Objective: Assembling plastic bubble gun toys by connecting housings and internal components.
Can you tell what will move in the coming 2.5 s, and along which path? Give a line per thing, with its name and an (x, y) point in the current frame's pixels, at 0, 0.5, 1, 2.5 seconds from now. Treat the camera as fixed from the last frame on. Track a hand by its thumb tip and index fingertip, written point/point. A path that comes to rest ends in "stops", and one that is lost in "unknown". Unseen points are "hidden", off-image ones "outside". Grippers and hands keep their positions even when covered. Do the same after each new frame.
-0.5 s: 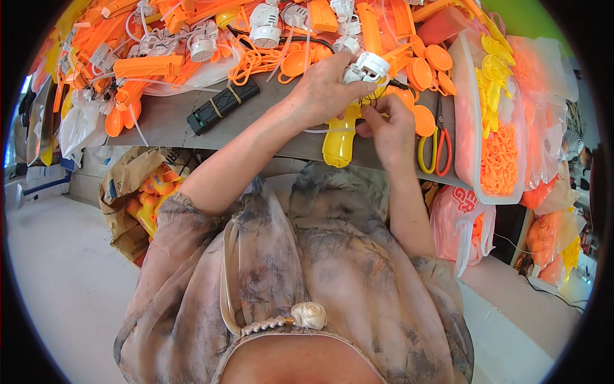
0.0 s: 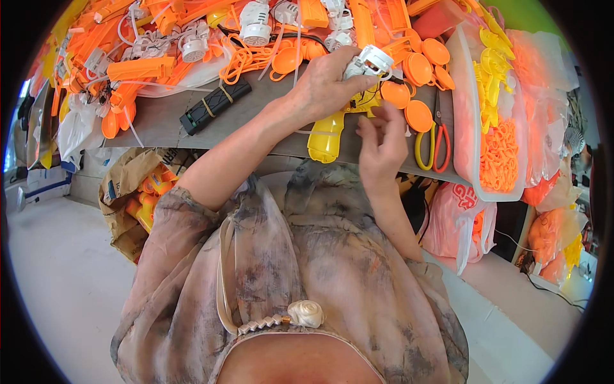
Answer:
white motor and pump mechanism: (369, 63) (374, 74) (383, 85) (362, 88)
yellow bubble gun housing: (338, 115) (331, 122) (353, 85) (323, 94)
left hand: (373, 83)/(363, 62) (373, 92)/(368, 62) (363, 140)/(363, 95) (309, 111)/(300, 86)
right hand: (367, 117)/(386, 98) (363, 126)/(362, 106) (400, 81)/(396, 70) (384, 84)/(380, 82)

